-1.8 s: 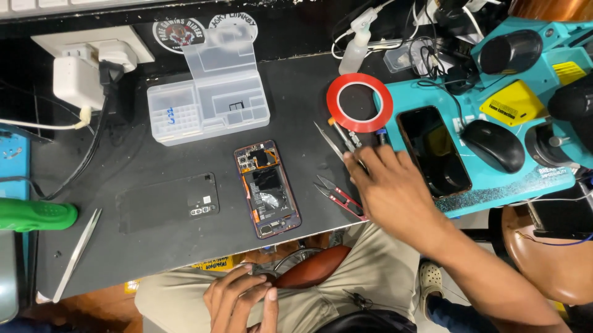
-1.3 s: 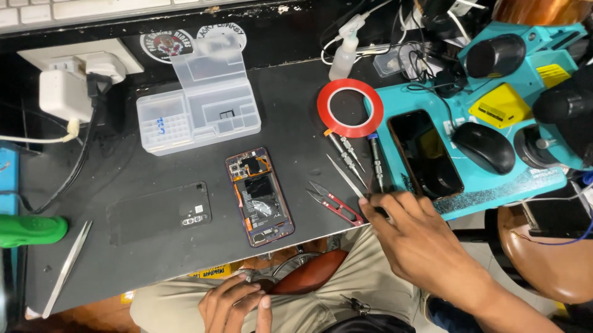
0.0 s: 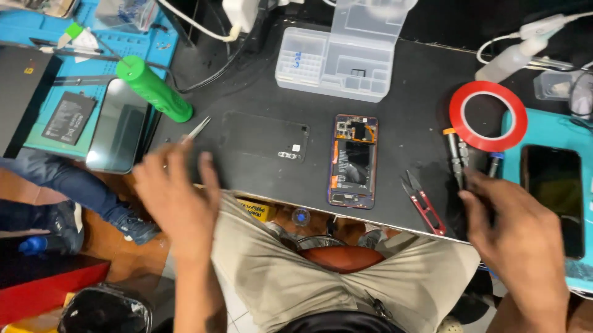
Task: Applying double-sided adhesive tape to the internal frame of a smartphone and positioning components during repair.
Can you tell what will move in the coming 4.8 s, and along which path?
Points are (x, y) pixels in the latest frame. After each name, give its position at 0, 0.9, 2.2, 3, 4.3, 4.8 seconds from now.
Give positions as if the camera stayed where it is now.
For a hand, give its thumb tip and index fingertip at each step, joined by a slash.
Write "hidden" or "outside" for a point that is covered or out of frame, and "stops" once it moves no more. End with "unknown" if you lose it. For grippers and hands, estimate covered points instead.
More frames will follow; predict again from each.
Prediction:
metal tweezers: (183, 142) (434, 249) (413, 243) (413, 241) (468, 251) (570, 289)
thin flat metal pry blade: (461, 174) (443, 182) stops
thin red tape liner strip: hidden hidden hidden (375, 207) (376, 110) (426, 167)
left hand: (204, 153)/(188, 140) (374, 235)/(366, 226) (368, 215)/(369, 208) (368, 216)/(369, 207) (372, 106)/(372, 104) (466, 130)/(468, 131)
right hand: (467, 196)/(470, 175) (400, 228)/(406, 217) (386, 221)/(388, 216) (386, 220)/(386, 214) (439, 217)/(443, 217) (543, 244)/(561, 245)

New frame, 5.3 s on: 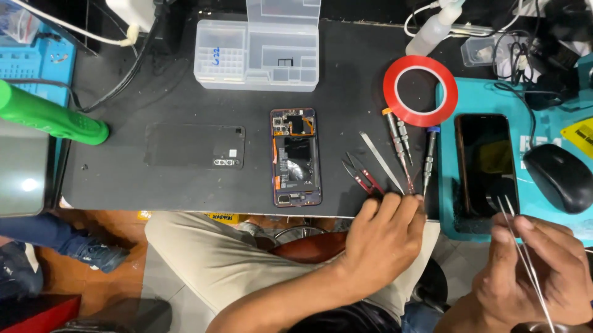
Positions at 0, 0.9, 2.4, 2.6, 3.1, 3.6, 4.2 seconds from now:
metal tweezers: (528, 266) (356, 244) (368, 215) stops
left hand: (418, 206)/(412, 220) (306, 211)/(274, 197) (295, 204)/(273, 206) (295, 203)/(273, 207) (295, 203)/(273, 207) (295, 203)/(273, 208) (299, 206)/(277, 205)
right hand: (503, 224)/(519, 222) (327, 229)/(332, 220) (335, 213)/(339, 205) (333, 214)/(338, 206) stops

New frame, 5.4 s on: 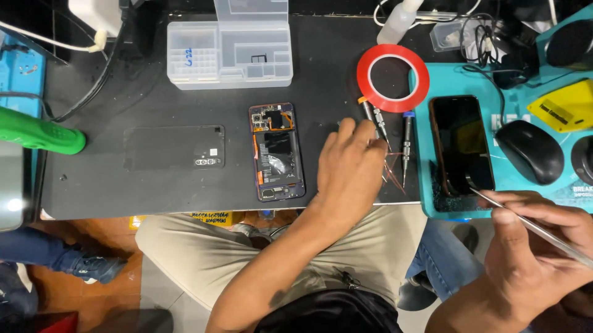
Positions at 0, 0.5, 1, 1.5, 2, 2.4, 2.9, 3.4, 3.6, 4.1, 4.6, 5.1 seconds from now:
metal tweezers: (537, 230) (457, 217) (372, 217) (292, 225) (287, 224) (288, 224) (289, 223) (289, 223) (288, 223) (290, 220) (298, 216) (371, 225)
left hand: (366, 155)/(371, 159) (335, 183)/(347, 163) (277, 193)/(278, 179) (263, 202)/(248, 196) (262, 200)/(248, 195) (261, 200)/(248, 195) (261, 200)/(247, 195) (261, 201)/(247, 196) (261, 200)/(247, 196) (241, 200)/(240, 189) (250, 189)/(252, 190) (214, 95)/(220, 98)
right hand: (498, 206)/(517, 208) (412, 191)/(432, 192) (345, 210)/(353, 204) (266, 215)/(266, 213) (263, 211)/(264, 211) (264, 210)/(264, 210) (262, 212)/(265, 210) (263, 210)/(264, 210) (262, 210)/(263, 210) (264, 208)/(264, 206) (269, 206)/(272, 202) (338, 218)/(345, 210)

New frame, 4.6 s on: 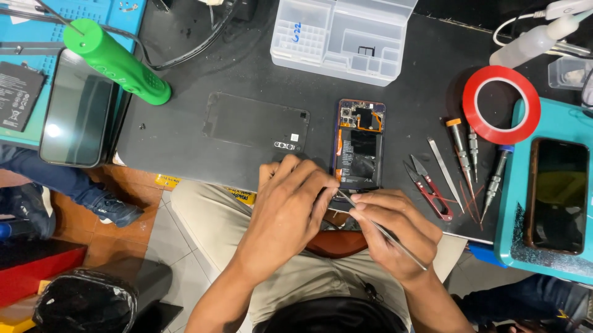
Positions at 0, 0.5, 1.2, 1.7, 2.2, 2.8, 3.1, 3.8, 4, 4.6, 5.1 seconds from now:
metal tweezers: (383, 230) (468, 263) outside (588, 297) (532, 289) (451, 244) (448, 242) (440, 241) (445, 239) (443, 238) (441, 238)
opened smartphone with exposed internals: (359, 154) (359, 154) (359, 154) (359, 154) (357, 154) (339, 172) stops
left hand: (333, 187)/(333, 189) (345, 84)/(347, 89) (481, 226)/(479, 234) (459, 236)/(427, 205) (380, 177)/(359, 133) (325, 209)/(349, 172) (338, 207)/(347, 173) stops
right hand: (350, 210)/(357, 208) (423, 242)/(435, 237) (590, 306)/outside (537, 254)/(563, 262) (475, 252)/(498, 255) (411, 220)/(420, 217) (407, 220)/(414, 217) (403, 220)/(408, 219) (409, 219)/(412, 216) (404, 217)/(410, 214) (402, 219)/(412, 213)

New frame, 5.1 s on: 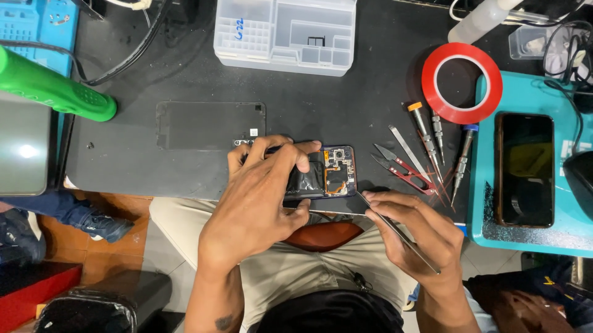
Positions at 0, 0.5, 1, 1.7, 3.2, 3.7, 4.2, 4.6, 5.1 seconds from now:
metal tweezers: (398, 232) (400, 230) (401, 228) (415, 196) (436, 164) (420, 160) stops
opened smartphone with exposed internals: (303, 172) (303, 172) (303, 172) (304, 173) (304, 173) (309, 172) (316, 167) (313, 159) (310, 177)
phone back cover, purple outside and black inside: (210, 126) (210, 126) (210, 126) (210, 126) (210, 126) (210, 126) (216, 134) (210, 171) (140, 203)
thin red tape liner strip: hidden hidden (355, 178) (362, 154) (408, 193) stops
left hand: (300, 207)/(301, 174) (298, 207)/(299, 174) (301, 206)/(298, 175) (314, 211)/(313, 166) (301, 213)/(293, 167) (317, 205)/(291, 175) (218, 161)/(206, 101) (202, 215)/(188, 173) (148, 250)/(135, 259)
right hand: (365, 214)/(372, 208) (365, 214)/(371, 206) (367, 212)/(372, 206) (379, 166)/(385, 167) (439, 166)/(438, 154) (344, 233)/(351, 203) (290, 223)/(343, 150) (298, 203)/(311, 131) (300, 219)/(303, 168)

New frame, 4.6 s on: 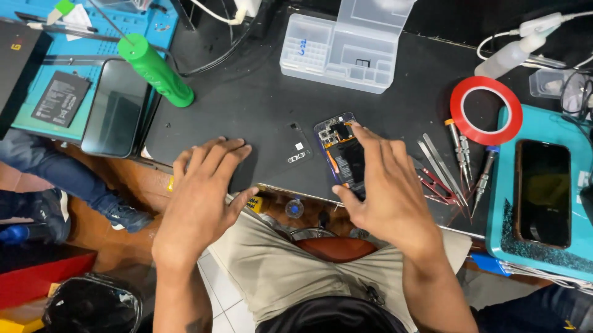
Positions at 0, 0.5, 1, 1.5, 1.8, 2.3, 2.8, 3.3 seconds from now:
phone back cover, purple outside and black inside: (264, 155) (208, 171) (350, 203) (402, 230) (384, 239) (322, 284) (293, 274) (325, 272)
left hand: (254, 190)/(249, 152) (212, 208)/(200, 214) (351, 236)/(344, 234) (340, 278)/(315, 232) (319, 257)/(312, 244) (294, 328)/(297, 262) (276, 280)/(298, 231) (288, 276)/(319, 240)
right hand: (336, 191)/(357, 129) (344, 197)/(354, 151) (332, 247)/(361, 213) (443, 256)/(366, 226) (424, 254)/(360, 234) (354, 282)/(317, 280) (373, 286)/(361, 262) (590, 265)/outside

